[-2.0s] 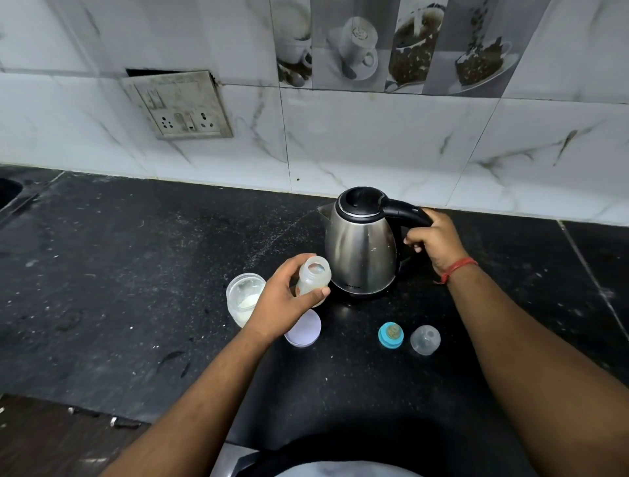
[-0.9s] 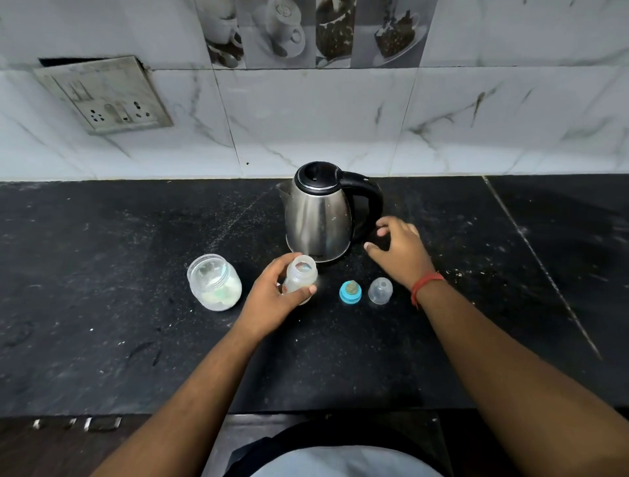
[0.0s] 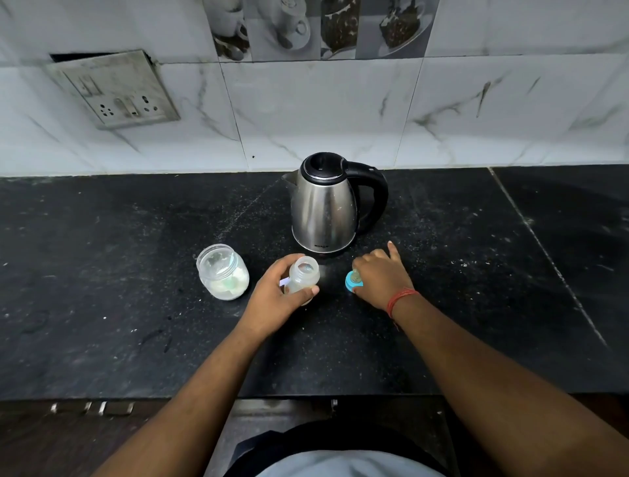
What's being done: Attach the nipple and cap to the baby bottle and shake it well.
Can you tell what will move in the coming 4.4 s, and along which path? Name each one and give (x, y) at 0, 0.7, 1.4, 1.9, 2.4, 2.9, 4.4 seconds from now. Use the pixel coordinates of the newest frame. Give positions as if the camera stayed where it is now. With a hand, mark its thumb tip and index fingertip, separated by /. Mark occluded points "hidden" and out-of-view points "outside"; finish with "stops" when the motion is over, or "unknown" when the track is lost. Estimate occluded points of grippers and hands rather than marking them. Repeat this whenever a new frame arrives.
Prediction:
clear plastic baby bottle: (303, 277) (301, 254) (302, 247) (303, 243) (305, 243) (305, 248) (308, 239)
bottle nipple with blue ring: (354, 280) (322, 226) (308, 220) (309, 217) (309, 218) (306, 219) (310, 208)
left hand: (318, 289)/(309, 259) (314, 264)/(305, 239) (318, 247)/(308, 218) (321, 244)/(312, 215) (320, 243)/(312, 212) (316, 247)/(310, 218) (313, 239)/(313, 212)
right hand: (353, 287)/(356, 269) (321, 239)/(320, 211) (315, 235)/(304, 193) (298, 229)/(315, 211) (313, 232)/(303, 201) (306, 236)/(301, 206) (304, 221)/(301, 201)

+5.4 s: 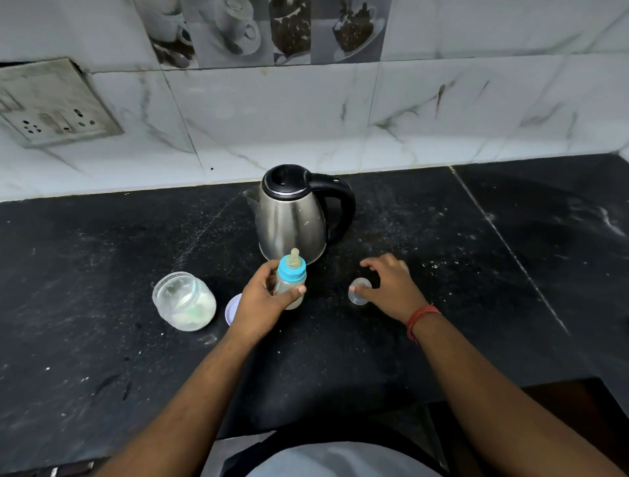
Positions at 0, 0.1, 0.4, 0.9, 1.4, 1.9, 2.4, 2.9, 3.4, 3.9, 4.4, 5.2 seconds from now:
clear plastic baby bottle: (289, 288) (293, 292) (297, 295) (288, 289) (273, 285) (275, 277) (286, 264) (293, 249) (306, 222) (338, 181) (323, 195) (310, 203)
bottle nipple with blue ring: (292, 267) (296, 270) (301, 273) (291, 264) (275, 263) (282, 254) (287, 229) (293, 212) (317, 186) (370, 153) (347, 160) (330, 167)
clear dome bottle cap: (360, 291) (360, 291) (360, 291) (313, 240) (277, 253) (286, 245) (286, 211) (289, 192) (318, 163) (383, 140) (357, 143) (338, 146)
left hand: (304, 289)/(291, 264) (307, 293)/(294, 267) (312, 297)/(297, 269) (303, 290)/(288, 263) (292, 284)/(277, 256) (296, 275)/(284, 248) (299, 252)/(293, 230) (303, 233)/(303, 220) (275, 207)/(262, 188) (259, 204)/(230, 161) (259, 196)/(230, 153) (255, 185)/(227, 144)
right hand: (352, 287)/(361, 264) (351, 301)/(360, 275) (360, 301)/(361, 278) (316, 248)/(314, 219) (282, 267)/(272, 230) (285, 261)/(280, 223) (302, 248)/(293, 190) (275, 256)/(293, 166) (296, 222)/(320, 147) (334, 175)/(387, 133) (320, 187)/(369, 130) (307, 191)/(356, 131)

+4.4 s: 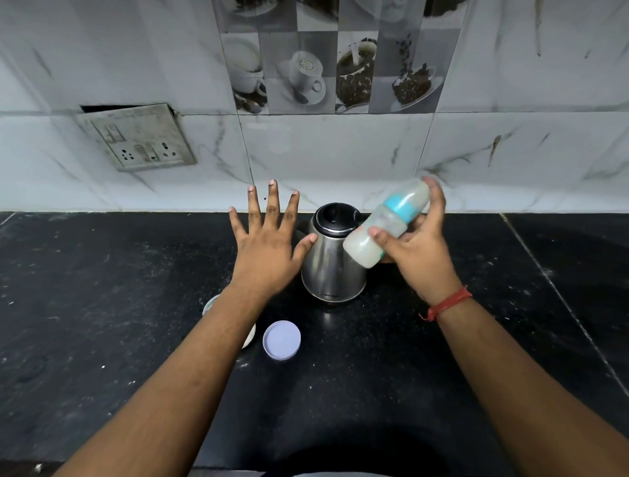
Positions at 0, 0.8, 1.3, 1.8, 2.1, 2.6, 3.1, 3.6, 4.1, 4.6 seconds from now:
clear plastic baby bottle: (374, 238) (361, 245) (397, 215) (379, 230) (384, 221) (366, 242) (369, 232) (398, 211) (382, 225) (366, 247)
bottle nipple with blue ring: (401, 208) (384, 213) (439, 197) (412, 203) (420, 195) (390, 208) (399, 201) (440, 195) (415, 196) (388, 213)
clear dome bottle cap: (415, 195) (397, 198) (457, 190) (428, 191) (437, 184) (401, 193) (413, 188) (458, 187) (431, 182) (398, 197)
left hand: (313, 233)/(291, 191) (310, 223)/(289, 183) (307, 222)/(285, 183) (308, 218)/(287, 180) (310, 219)/(288, 181) (309, 217)/(288, 179) (314, 216)/(292, 175) stops
right hand: (372, 230)/(425, 181) (360, 234)/(413, 181) (393, 211)/(455, 180) (378, 223)/(434, 180) (383, 213)/(441, 175) (364, 230)/(412, 178) (369, 221)/(425, 175) (394, 207)/(458, 178) (381, 215)/(441, 172) (363, 233)/(413, 183)

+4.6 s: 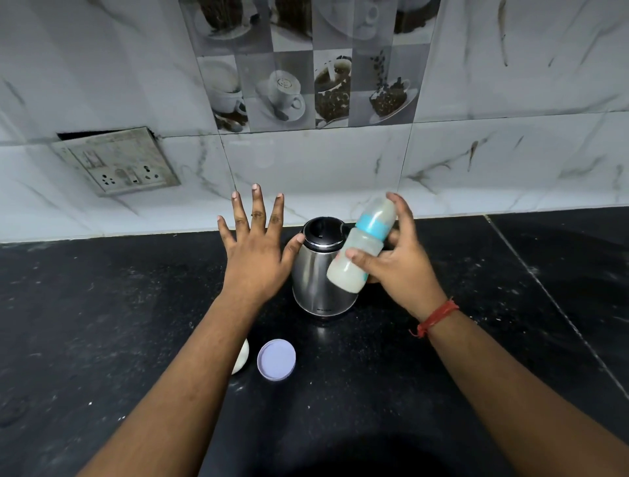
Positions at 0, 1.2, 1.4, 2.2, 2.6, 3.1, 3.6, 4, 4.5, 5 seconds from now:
clear plastic baby bottle: (354, 262) (348, 258) (370, 230) (355, 249) (380, 224) (356, 252) (357, 238) (353, 255) (366, 231) (366, 229)
bottle nipple with blue ring: (372, 226) (364, 222) (406, 207) (379, 215) (417, 202) (374, 214) (383, 205) (370, 220) (398, 203) (396, 199)
clear dome bottle cap: (381, 210) (374, 205) (422, 196) (392, 201) (434, 192) (380, 196) (396, 192) (379, 202) (413, 191) (411, 185)
right hand: (350, 248)/(395, 195) (345, 240)/(388, 184) (365, 220)/(423, 182) (354, 235)/(399, 183) (376, 213)/(439, 178) (349, 237)/(389, 176) (354, 227)/(403, 175) (349, 244)/(386, 185) (362, 222)/(415, 176) (368, 219)/(420, 173)

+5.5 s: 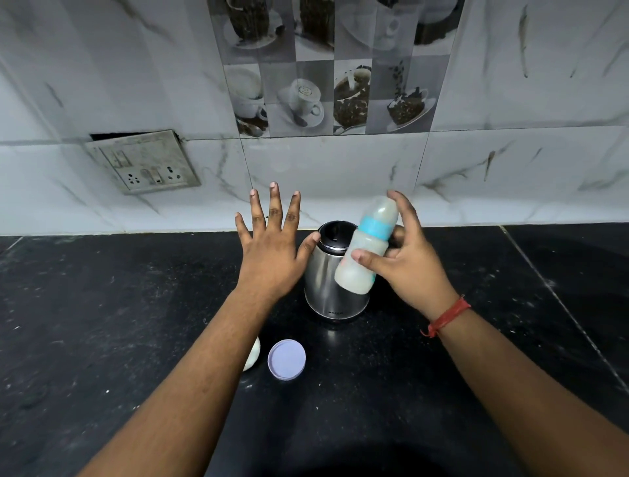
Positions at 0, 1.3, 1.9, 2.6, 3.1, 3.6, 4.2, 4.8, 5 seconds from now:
clear plastic baby bottle: (361, 264) (372, 249) (363, 264) (373, 252) (396, 225) (369, 245) (366, 253) (359, 260) (395, 215)
bottle nipple with blue ring: (375, 227) (396, 216) (377, 226) (395, 216) (437, 208) (396, 213) (386, 218) (370, 222) (435, 197)
clear dome bottle cap: (383, 210) (407, 200) (385, 209) (405, 200) (457, 200) (409, 197) (395, 201) (376, 203) (455, 187)
right hand: (355, 250)/(394, 190) (371, 236)/(414, 186) (358, 249)/(393, 190) (372, 240)/(415, 182) (392, 219)/(456, 186) (372, 232)/(421, 181) (364, 237)/(407, 181) (353, 243)/(388, 180) (394, 207)/(454, 175)

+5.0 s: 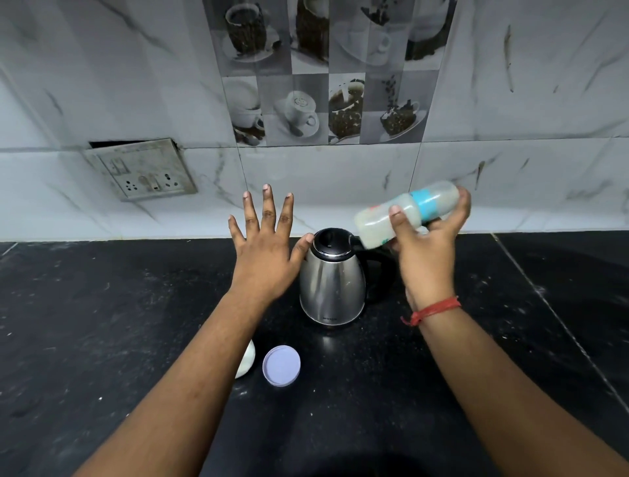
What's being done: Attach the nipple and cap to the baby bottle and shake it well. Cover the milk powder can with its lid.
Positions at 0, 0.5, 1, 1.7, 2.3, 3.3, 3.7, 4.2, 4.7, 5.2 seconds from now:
clear plastic baby bottle: (386, 222) (363, 248) (369, 242) (374, 251) (364, 261) (385, 245) (369, 276) (376, 304) (370, 345) (364, 361)
bottle nipple with blue ring: (425, 205) (387, 213) (403, 217) (391, 215) (378, 225) (414, 211) (394, 243) (395, 272) (378, 320) (367, 343)
clear dome bottle cap: (443, 196) (398, 197) (419, 206) (397, 198) (385, 208) (429, 198) (407, 228) (403, 259) (383, 307) (369, 332)
left hand: (308, 233)/(286, 192) (306, 230)/(284, 190) (308, 228)/(285, 189) (313, 230)/(290, 190) (312, 229)/(288, 188) (311, 234)/(285, 190) (316, 247)/(291, 202) (326, 295)/(302, 252) (343, 336)/(324, 292) (340, 358)/(323, 316)
right hand: (385, 215)/(442, 184) (364, 230)/(405, 182) (373, 232)/(423, 189) (374, 234)/(407, 182) (364, 242)/(396, 191) (397, 228)/(440, 184) (373, 260)/(414, 210) (381, 291)/(406, 247) (364, 342)/(383, 297) (358, 362)/(372, 317)

